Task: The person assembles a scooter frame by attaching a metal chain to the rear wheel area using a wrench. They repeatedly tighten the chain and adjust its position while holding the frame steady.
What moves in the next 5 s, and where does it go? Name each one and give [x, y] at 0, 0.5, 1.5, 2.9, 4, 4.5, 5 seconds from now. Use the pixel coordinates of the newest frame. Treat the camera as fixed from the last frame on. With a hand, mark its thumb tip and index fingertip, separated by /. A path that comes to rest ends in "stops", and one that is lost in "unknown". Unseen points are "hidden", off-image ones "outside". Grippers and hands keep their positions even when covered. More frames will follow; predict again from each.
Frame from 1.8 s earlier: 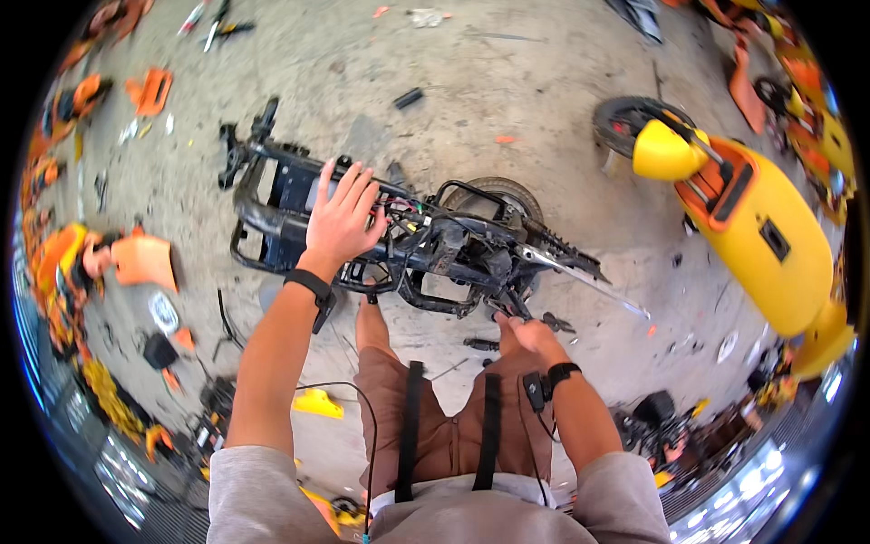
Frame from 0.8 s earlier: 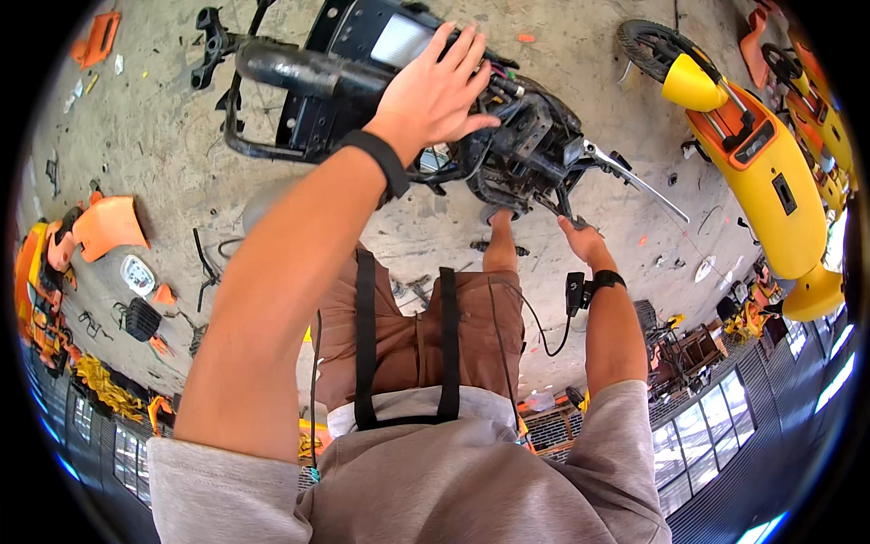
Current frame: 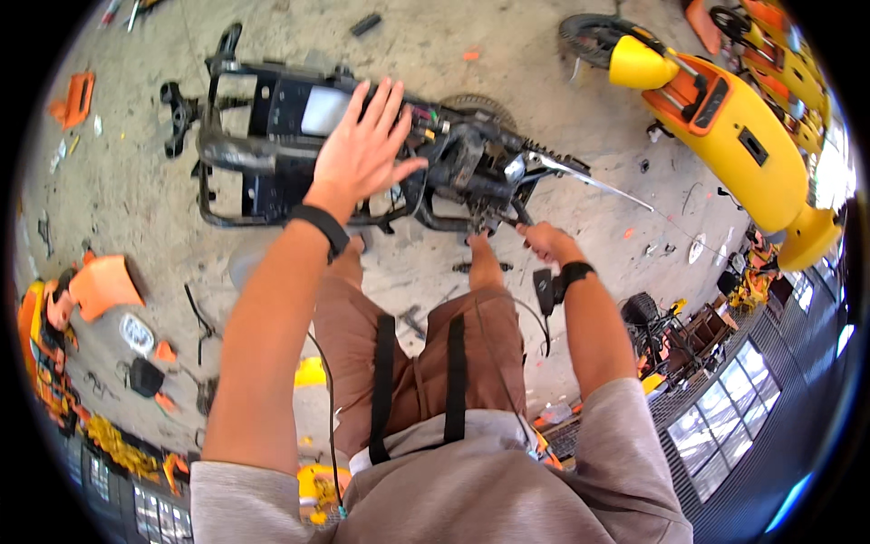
right hand: [515, 226]/[527, 248] [508, 237]/[511, 253] [520, 237]/[511, 247] [535, 238]/[534, 237] [521, 233]/[529, 228] [513, 227]/[527, 239] [509, 248]/[514, 253]

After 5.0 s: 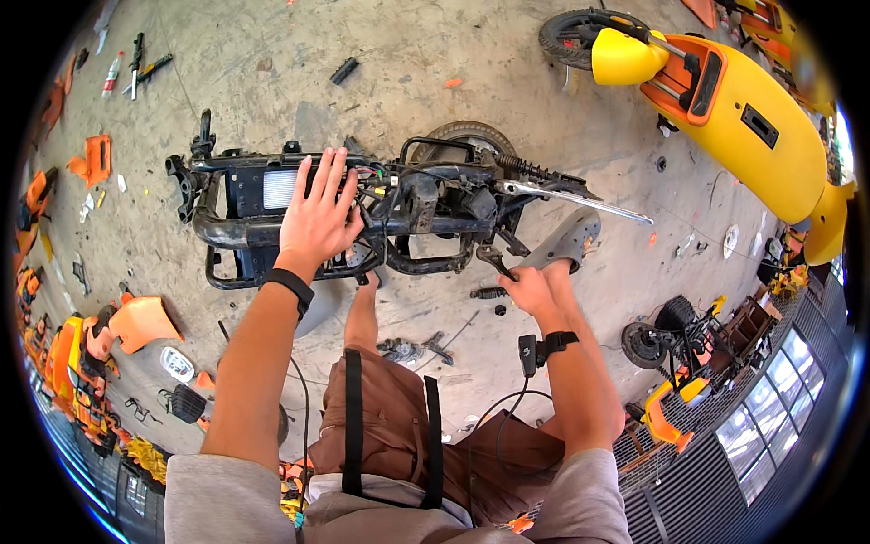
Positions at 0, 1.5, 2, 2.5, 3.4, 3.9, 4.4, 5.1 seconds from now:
right hand: [500, 278]/[509, 282] [521, 273]/[522, 257] [520, 262]/[525, 254] [513, 264]/[512, 267] [514, 266]/[526, 283] [511, 268]/[508, 278] [508, 267]/[511, 278] [500, 270]/[497, 280]

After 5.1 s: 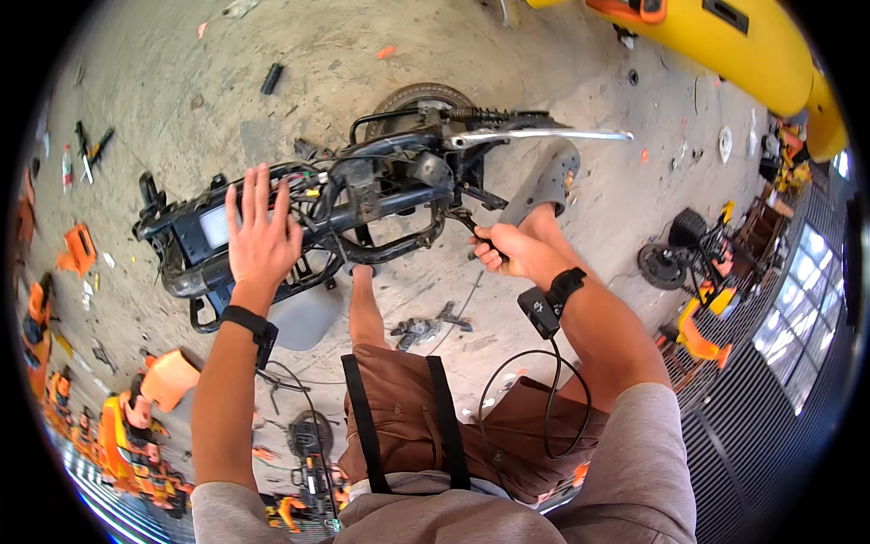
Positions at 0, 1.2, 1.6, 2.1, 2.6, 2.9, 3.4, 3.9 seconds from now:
dark adjustable wrench: [473, 227] [468, 227] [469, 224] [474, 231] [469, 220] [462, 211] [471, 224] [477, 236]
right hand: [476, 230]/[475, 242] [474, 233]/[475, 251] [479, 229]/[483, 246] [477, 234]/[468, 249] [475, 224]/[480, 238] [476, 232]/[488, 226] [475, 246]/[484, 232] [479, 250]/[491, 257]

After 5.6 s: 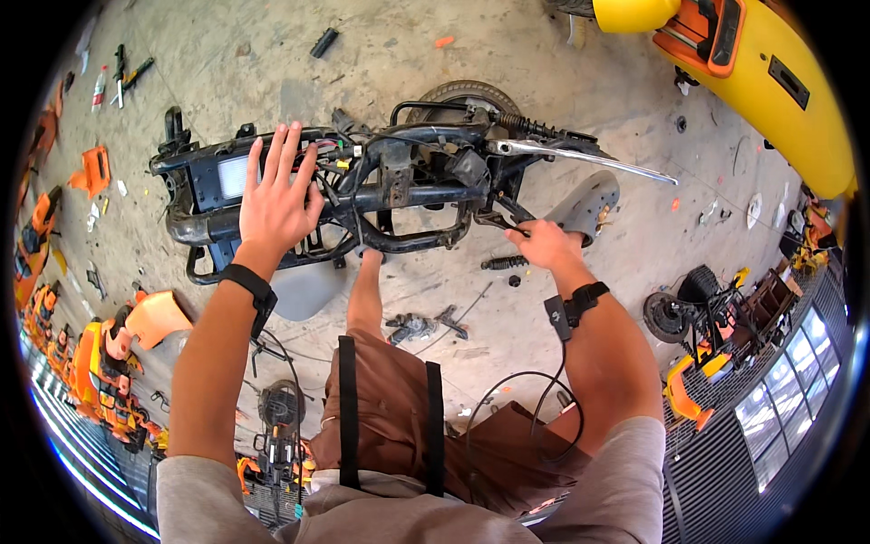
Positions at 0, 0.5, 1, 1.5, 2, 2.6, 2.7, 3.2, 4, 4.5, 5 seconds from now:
dark adjustable wrench: [500, 223] [510, 234] [508, 235] [496, 235] [494, 235] [501, 236] [533, 250] [532, 238] [472, 237] [481, 224] [490, 246]
left hand: [308, 185]/[314, 145] [312, 182]/[316, 143] [316, 182]/[319, 143] [305, 176]/[313, 138] [301, 176]/[312, 138] [300, 174]/[312, 136] [302, 173]/[313, 136] [304, 172]/[315, 137] [297, 162]/[310, 130] unknown
right hand: [510, 235]/[521, 232] [517, 242]/[507, 245] [523, 241]/[513, 250] [499, 243]/[491, 249] [492, 238]/[484, 241] [502, 247]/[509, 259] [539, 259]/[548, 269] [526, 259]/[533, 263] [464, 248]/[459, 249] [480, 237]/[469, 246] [485, 259]/[479, 269]

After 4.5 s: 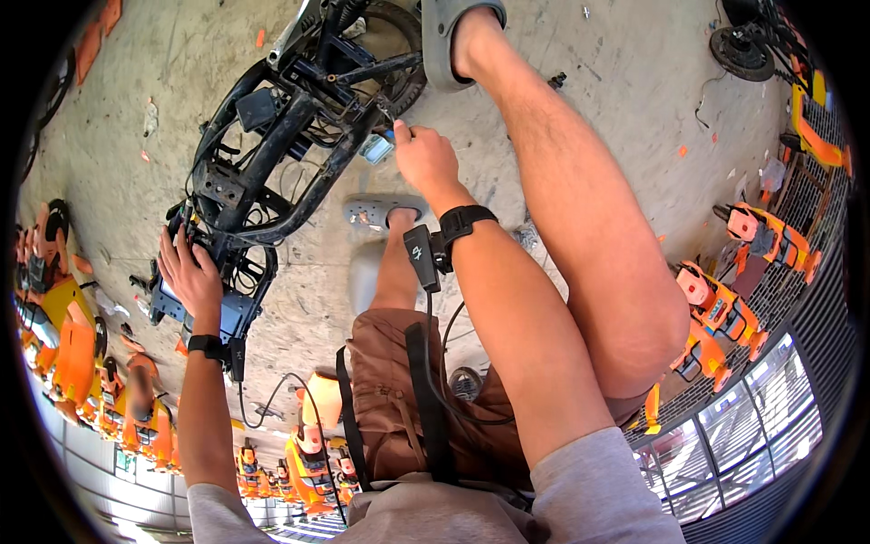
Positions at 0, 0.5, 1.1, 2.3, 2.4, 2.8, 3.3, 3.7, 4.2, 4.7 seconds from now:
dark adjustable wrench: [390, 117] [405, 127] [384, 109] [384, 111] [382, 110] [375, 121] [362, 145] [375, 114] [356, 122] [369, 116]
right hand: [397, 128]/[410, 144] [414, 142]/[422, 157] [398, 120]/[410, 111] [393, 118]/[401, 116] [386, 122]/[390, 122] [375, 136]/[379, 135] [357, 151]/[356, 149] [382, 116]/[387, 116] [363, 126]/[356, 132] [374, 126]/[368, 132]

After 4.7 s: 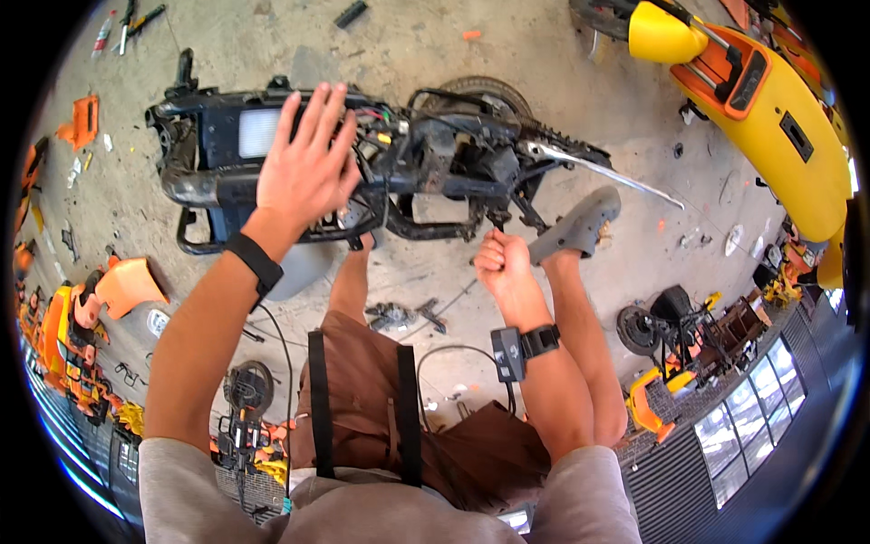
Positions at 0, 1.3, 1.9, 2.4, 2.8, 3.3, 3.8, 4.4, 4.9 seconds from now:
dark adjustable wrench: [499, 226] [480, 222] [484, 216] [508, 239] [513, 235] [519, 233] [525, 230] [512, 230] [513, 233]
right hand: [490, 230]/[491, 234] [477, 217]/[471, 220] [465, 219]/[464, 219] [500, 241]/[485, 252] [516, 244]/[516, 255] [526, 244]/[522, 251] [534, 242]/[524, 245] [521, 238]/[506, 244] [526, 240]/[515, 248]

